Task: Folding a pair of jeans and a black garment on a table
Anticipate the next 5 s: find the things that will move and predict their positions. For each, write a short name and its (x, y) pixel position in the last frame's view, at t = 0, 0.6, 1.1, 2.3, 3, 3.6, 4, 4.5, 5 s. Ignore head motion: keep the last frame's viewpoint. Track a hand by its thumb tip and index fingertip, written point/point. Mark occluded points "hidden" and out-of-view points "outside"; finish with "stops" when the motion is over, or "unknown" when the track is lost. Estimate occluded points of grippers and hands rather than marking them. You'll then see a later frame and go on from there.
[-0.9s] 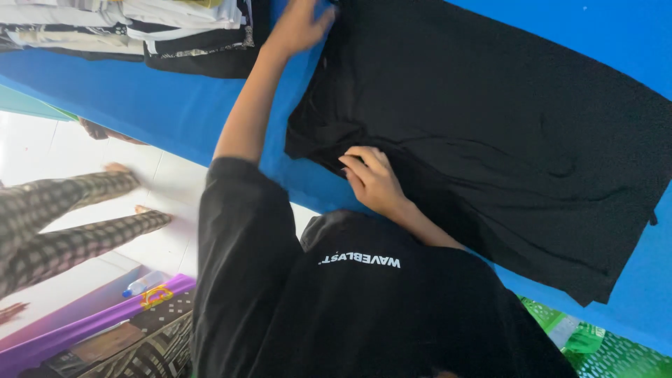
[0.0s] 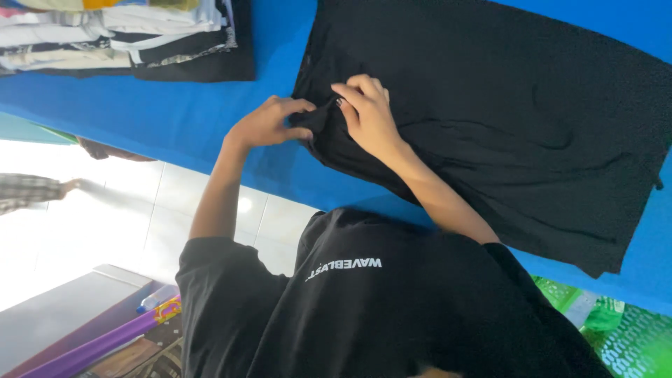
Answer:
black garment with thin straps: (478, 121) (482, 119) (495, 128) (512, 145) (499, 167) (497, 159) (489, 156) (540, 136) (500, 92)
left hand: (311, 134)/(315, 111) (291, 83)/(297, 64) (307, 66)/(311, 66) (319, 83)/(315, 81) (295, 112)/(285, 108) (289, 118)/(276, 104) (257, 121)/(250, 115) (357, 105)/(356, 103) (471, 135)/(491, 115)
right hand: (342, 103)/(333, 87) (423, 177)/(422, 169) (519, 258)/(519, 244) (600, 301)/(593, 317) (610, 303)/(601, 308) (593, 314)/(596, 319) (618, 324)/(634, 328) outside/(669, 228) (499, 117)/(495, 114)

